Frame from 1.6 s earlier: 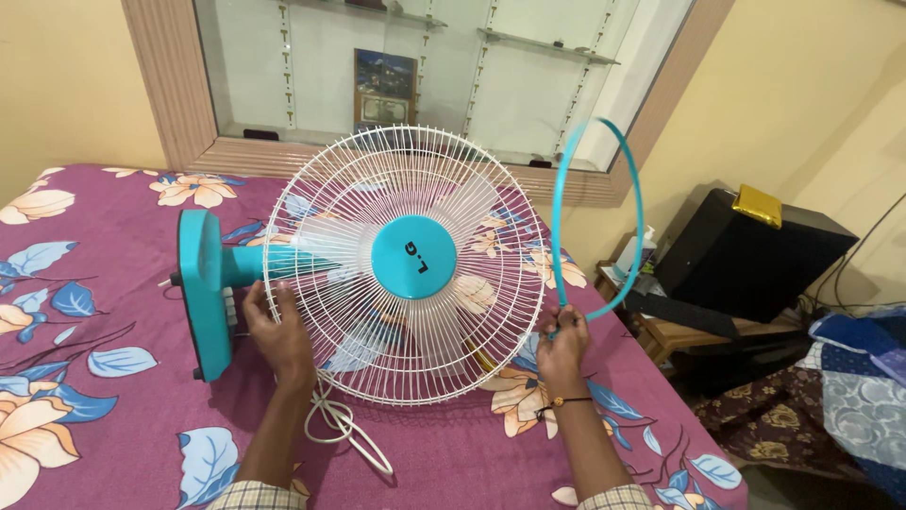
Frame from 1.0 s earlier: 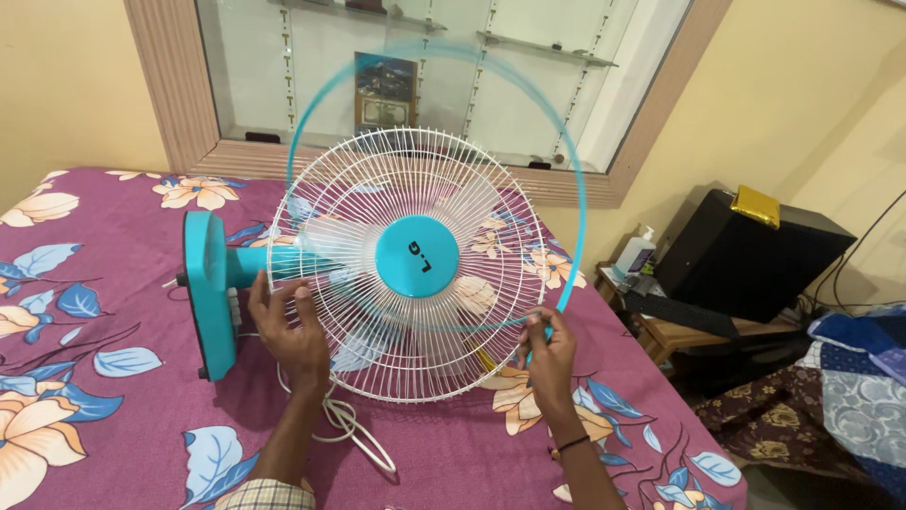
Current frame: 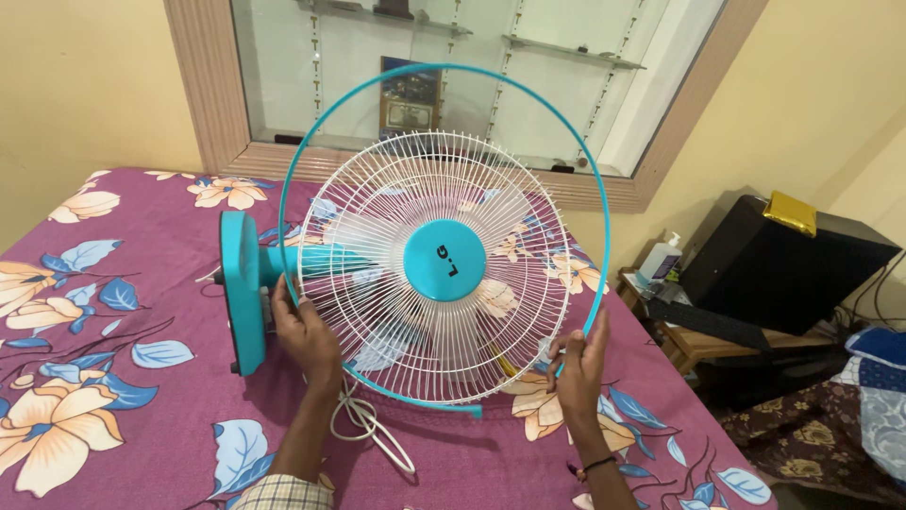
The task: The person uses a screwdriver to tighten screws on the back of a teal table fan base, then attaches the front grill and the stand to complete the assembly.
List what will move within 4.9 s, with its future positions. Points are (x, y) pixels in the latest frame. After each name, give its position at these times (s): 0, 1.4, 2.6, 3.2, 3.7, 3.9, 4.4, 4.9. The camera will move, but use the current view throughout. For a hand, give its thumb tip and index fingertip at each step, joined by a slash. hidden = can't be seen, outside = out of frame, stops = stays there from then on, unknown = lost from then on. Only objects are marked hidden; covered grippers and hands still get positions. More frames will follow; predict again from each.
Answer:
teal plastic grill rim ring: (444, 237) (429, 267) (430, 269) stops
left hand: (303, 300)/(285, 275) (298, 294)/(290, 272) (294, 274)/(288, 251) stops
right hand: (578, 329)/(602, 304) (570, 315)/(562, 299) (570, 306)/(562, 293) (576, 307)/(575, 292) stops

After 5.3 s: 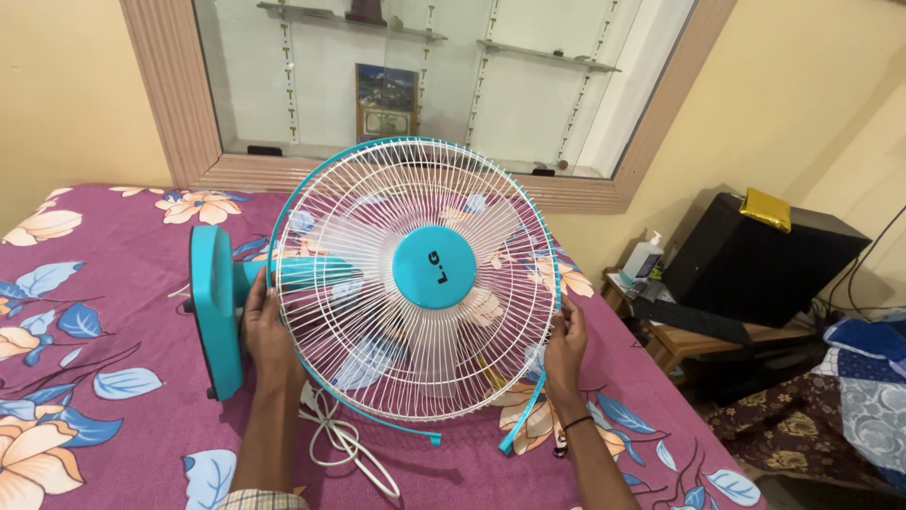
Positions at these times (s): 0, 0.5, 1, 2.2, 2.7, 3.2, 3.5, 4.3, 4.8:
left hand: (274, 290)/(268, 265) (272, 291)/(268, 266) (273, 295)/(266, 270) (273, 292)/(273, 279) (268, 292)/(277, 284) (271, 293)/(275, 287) (269, 290)/(274, 280) (271, 289)/(281, 288) (271, 289)/(284, 300)

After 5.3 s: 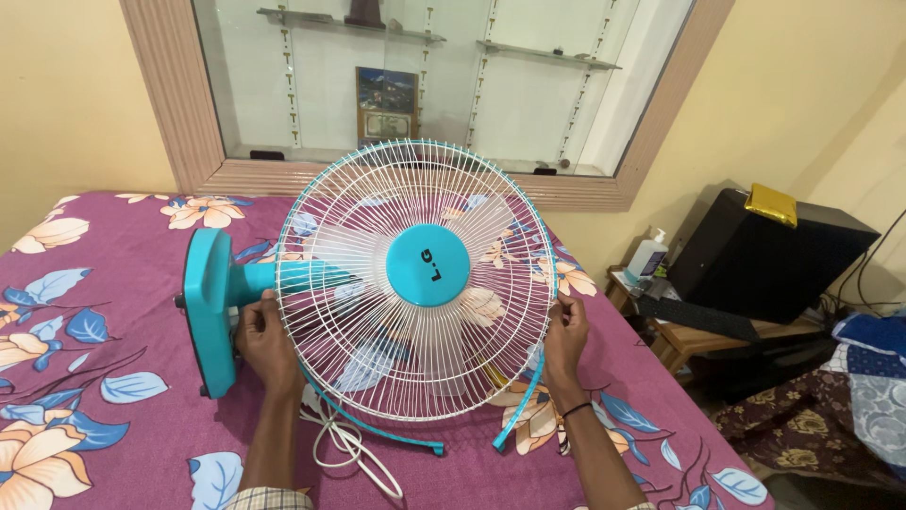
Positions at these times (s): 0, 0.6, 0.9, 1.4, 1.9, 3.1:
left hand: (270, 294)/(282, 311) (266, 299)/(269, 288) (267, 298)/(271, 289) (266, 296)/(279, 305) (267, 295)/(277, 304) (270, 295)/(276, 321)

